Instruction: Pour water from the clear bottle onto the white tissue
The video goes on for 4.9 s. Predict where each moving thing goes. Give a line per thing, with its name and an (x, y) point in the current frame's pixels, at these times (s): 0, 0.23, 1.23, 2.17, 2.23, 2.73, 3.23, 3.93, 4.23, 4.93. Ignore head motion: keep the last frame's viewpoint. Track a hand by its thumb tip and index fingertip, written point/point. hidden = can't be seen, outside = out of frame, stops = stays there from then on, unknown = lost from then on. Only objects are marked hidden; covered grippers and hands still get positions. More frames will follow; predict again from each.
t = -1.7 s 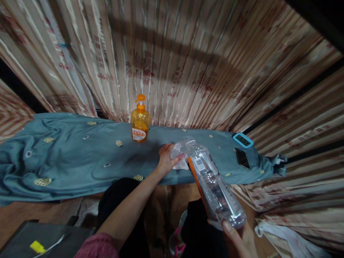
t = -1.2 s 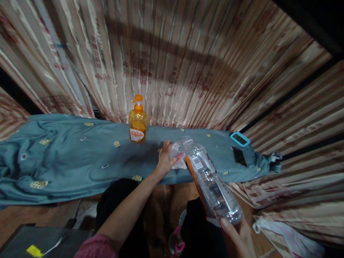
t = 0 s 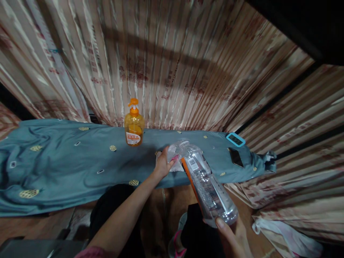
left hand: (175, 160)/(171, 147) (174, 160)/(172, 149) (176, 162)/(169, 144) (176, 160)/(162, 139) (176, 160)/(162, 140) (173, 159)/(170, 148) (173, 159)/(171, 149) (173, 160)/(170, 150) (174, 160)/(170, 148) (175, 160)/(167, 143)

